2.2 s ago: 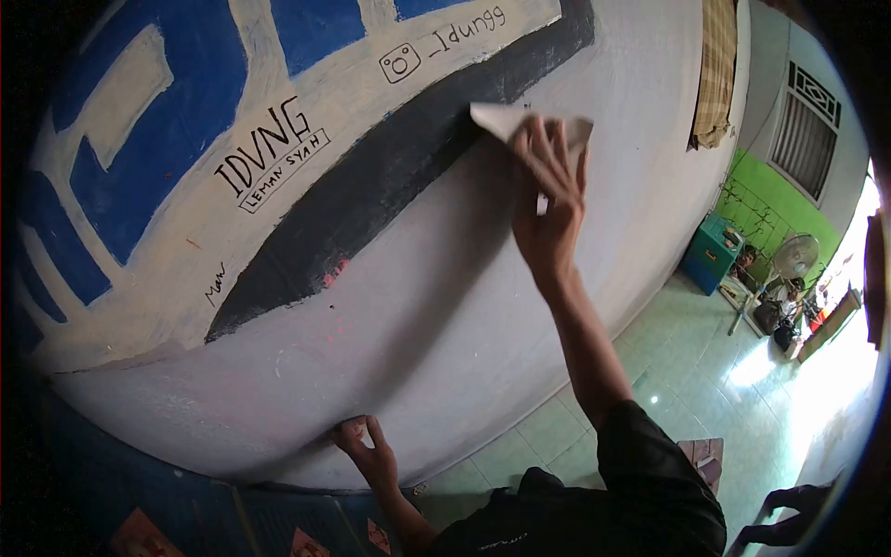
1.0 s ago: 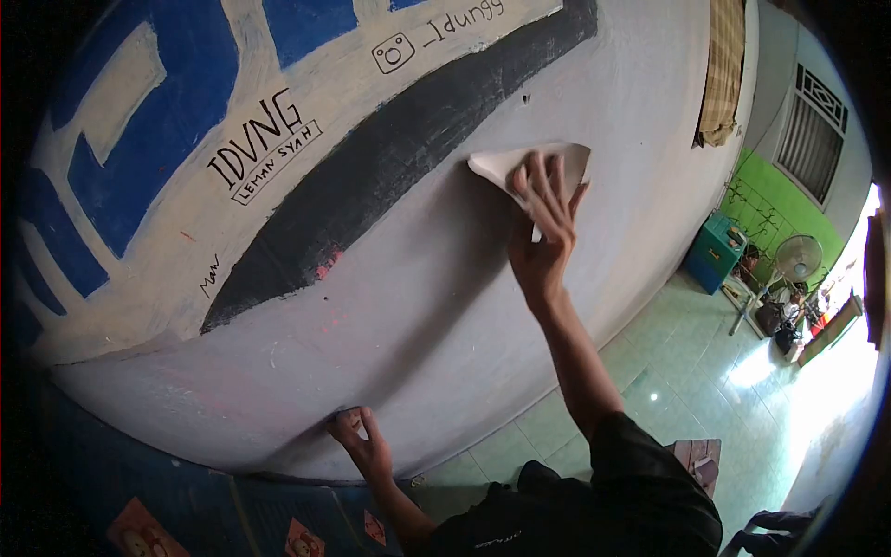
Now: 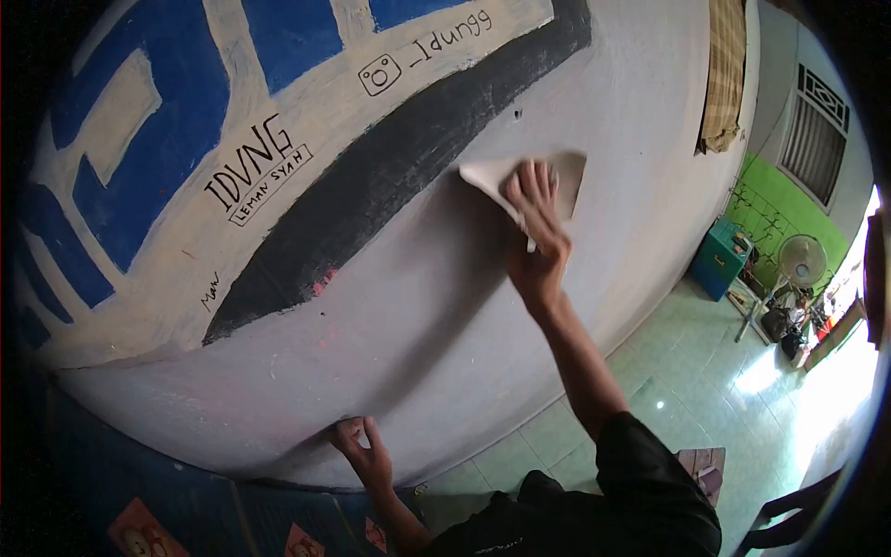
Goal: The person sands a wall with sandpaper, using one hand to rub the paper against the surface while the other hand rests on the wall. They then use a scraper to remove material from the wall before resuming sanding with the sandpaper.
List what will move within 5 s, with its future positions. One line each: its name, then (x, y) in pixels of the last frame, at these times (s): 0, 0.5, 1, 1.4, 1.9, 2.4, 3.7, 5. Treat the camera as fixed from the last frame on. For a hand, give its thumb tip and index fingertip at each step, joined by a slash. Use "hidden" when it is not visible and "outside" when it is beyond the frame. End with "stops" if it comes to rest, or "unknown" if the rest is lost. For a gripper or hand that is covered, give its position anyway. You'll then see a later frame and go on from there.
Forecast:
sheet of sandpaper: (529, 188) (510, 184) (494, 229) (480, 188) (458, 252) (437, 227) (456, 180) (585, 117)
left hand: (365, 417)/(360, 421) (367, 415)/(359, 420) (368, 417)/(361, 421) (367, 417)/(361, 419) (366, 417)/(359, 419) (367, 418)/(361, 421) (441, 396)/(399, 390) (477, 365)/(409, 378)
right hand: (515, 207)/(511, 167) (498, 226)/(489, 181) (486, 252)/(475, 207) (468, 233)/(460, 186) (436, 276)/(430, 229) (426, 281)/(408, 226) (454, 262)/(444, 182) (573, 167)/(582, 108)

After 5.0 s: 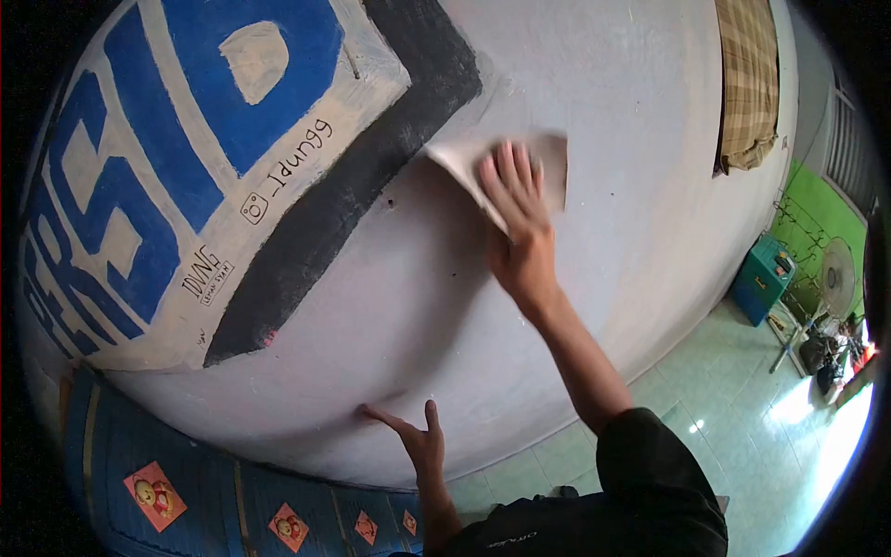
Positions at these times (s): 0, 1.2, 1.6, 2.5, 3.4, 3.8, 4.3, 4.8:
sheet of sandpaper: (505, 173) (650, 258) (649, 258) (655, 243) (684, 180) (681, 192) (677, 184) (680, 143)
left hand: (430, 401)/(368, 403) (437, 385)/(378, 403) (435, 377)/(389, 393) (477, 378)/(452, 376) (504, 362)/(494, 355) (509, 351)/(504, 348) (514, 350)/(510, 347) (529, 363)/(521, 355)
right hand: (500, 228)/(489, 168) (627, 267)/(618, 270) (639, 263)/(646, 252) (649, 255)/(652, 230) (671, 199)/(678, 170) (669, 208)/(676, 180) (664, 209)/(671, 178) (665, 157)/(669, 129)

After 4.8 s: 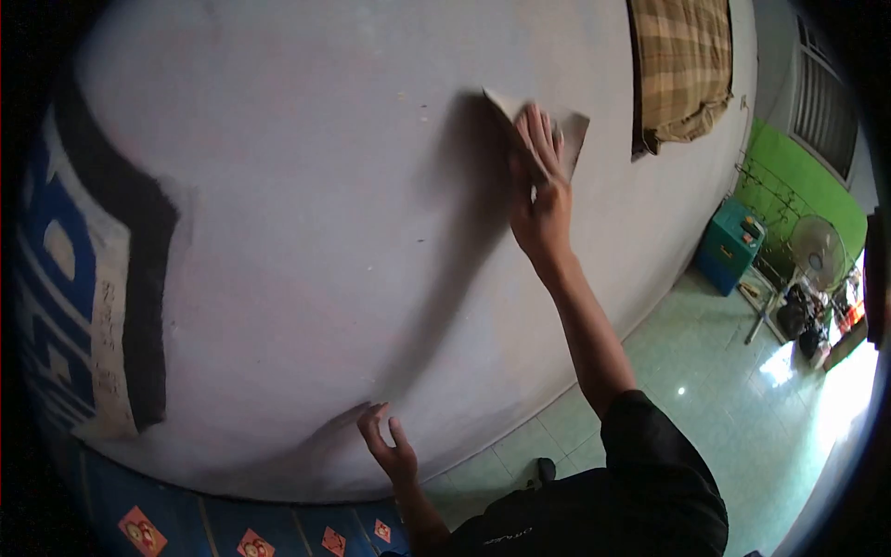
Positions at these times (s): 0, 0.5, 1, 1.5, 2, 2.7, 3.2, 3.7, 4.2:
sheet of sandpaper: (539, 139) (338, 155) (239, 199) (222, 210) (243, 230) (232, 237) (210, 212) (208, 248) (282, 329)
left hand: (391, 417)/(385, 408) (391, 473)/(383, 465) (381, 478)/(368, 469) (396, 484)/(384, 475) (375, 464)/(342, 458) (366, 451)/(326, 454) (311, 467)/(277, 462) (302, 469)/(270, 461) (304, 462)/(274, 458)
right hand: (517, 164)/(516, 123) (364, 190)/(296, 154) (265, 235)/(184, 229) (243, 242)/(170, 210) (252, 255)/(186, 216) (249, 262)/(185, 223) (228, 251)/(173, 205) (205, 255)/(177, 216) (283, 336)/(251, 301)

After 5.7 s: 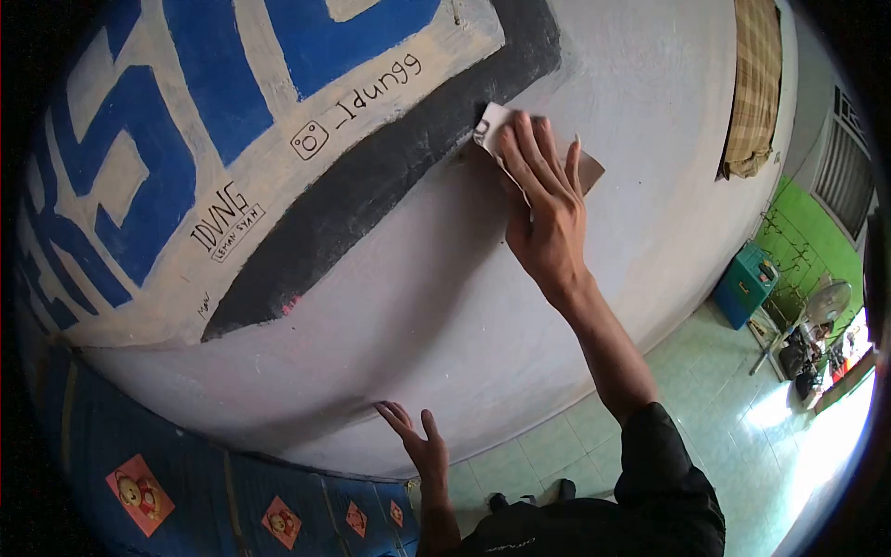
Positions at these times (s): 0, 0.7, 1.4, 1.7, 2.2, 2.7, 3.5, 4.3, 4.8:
sheet of sandpaper: (536, 153) (530, 163) (530, 142) (532, 308) (586, 262) (622, 271) (639, 220) (643, 195) (637, 223)
right hand: (533, 199)/(507, 134) (524, 197)/(496, 136) (526, 201)/(502, 133) (524, 321)/(520, 286) (566, 278)/(578, 249) (601, 283)/(607, 263) (619, 238)/(624, 205) (634, 216)/(630, 178) (618, 238)/(623, 202)

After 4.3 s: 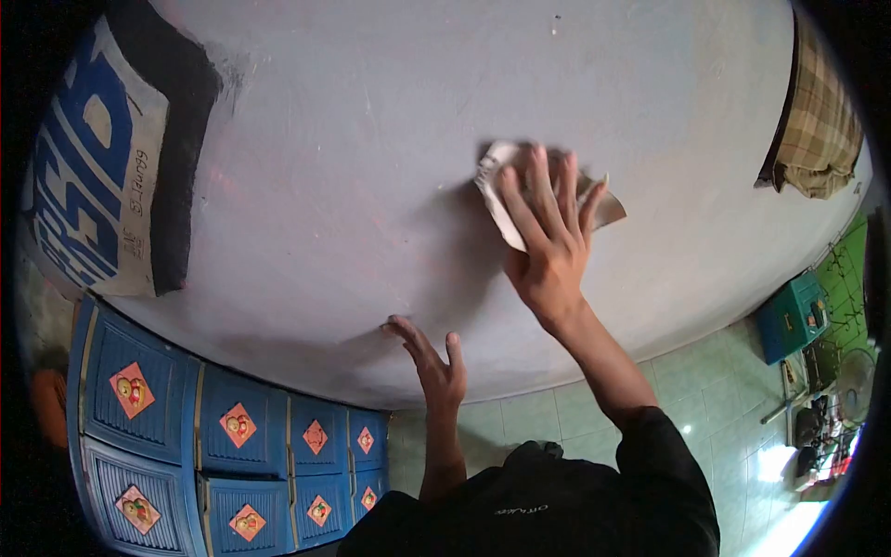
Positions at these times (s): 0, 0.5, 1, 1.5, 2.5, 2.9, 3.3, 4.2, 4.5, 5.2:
sheet of sandpaper: (543, 192) (547, 232) (536, 189) (522, 243) (437, 182) (427, 191) (421, 188) (546, 89) (510, 90) (497, 87)
left hand: (454, 329)/(397, 313) (451, 330)/(395, 316) (453, 331)/(397, 317) (456, 326)/(395, 316) (457, 325)/(397, 314) (454, 332)/(397, 318) (457, 331)/(397, 318) (459, 329)/(396, 316) (461, 332)/(398, 316) (432, 352)/(390, 329)
right hand: (530, 222)/(501, 165) (521, 246)/(508, 200) (516, 239)/(498, 183) (515, 273)/(491, 229) (430, 232)/(398, 199) (431, 245)/(399, 215) (420, 245)/(387, 210) (521, 140)/(489, 73) (471, 144)/(439, 67) (483, 156)/(437, 75)

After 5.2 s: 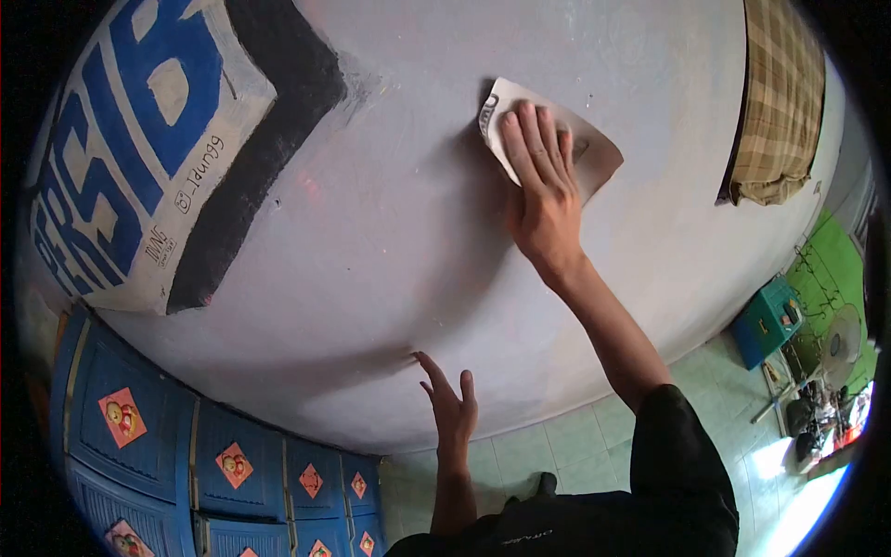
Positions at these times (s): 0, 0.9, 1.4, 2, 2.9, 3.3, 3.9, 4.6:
sheet of sandpaper: (547, 141) (556, 169) (547, 142) (549, 162) (562, 178) (551, 130) (634, 231) (640, 224)
left hand: (463, 367)/(419, 351) (421, 327)/(424, 312) (425, 330)/(423, 315) (427, 328)/(424, 313) (428, 325)/(424, 311) (431, 320)/(421, 312) (470, 331)/(450, 318) (510, 330)/(468, 321)
right hand: (529, 190)/(514, 128) (531, 194)/(521, 139) (526, 188)/(512, 135) (523, 196)/(516, 149) (537, 207)/(523, 162) (530, 181)/(511, 127) (603, 247)/(614, 210) (612, 242)/(624, 205)

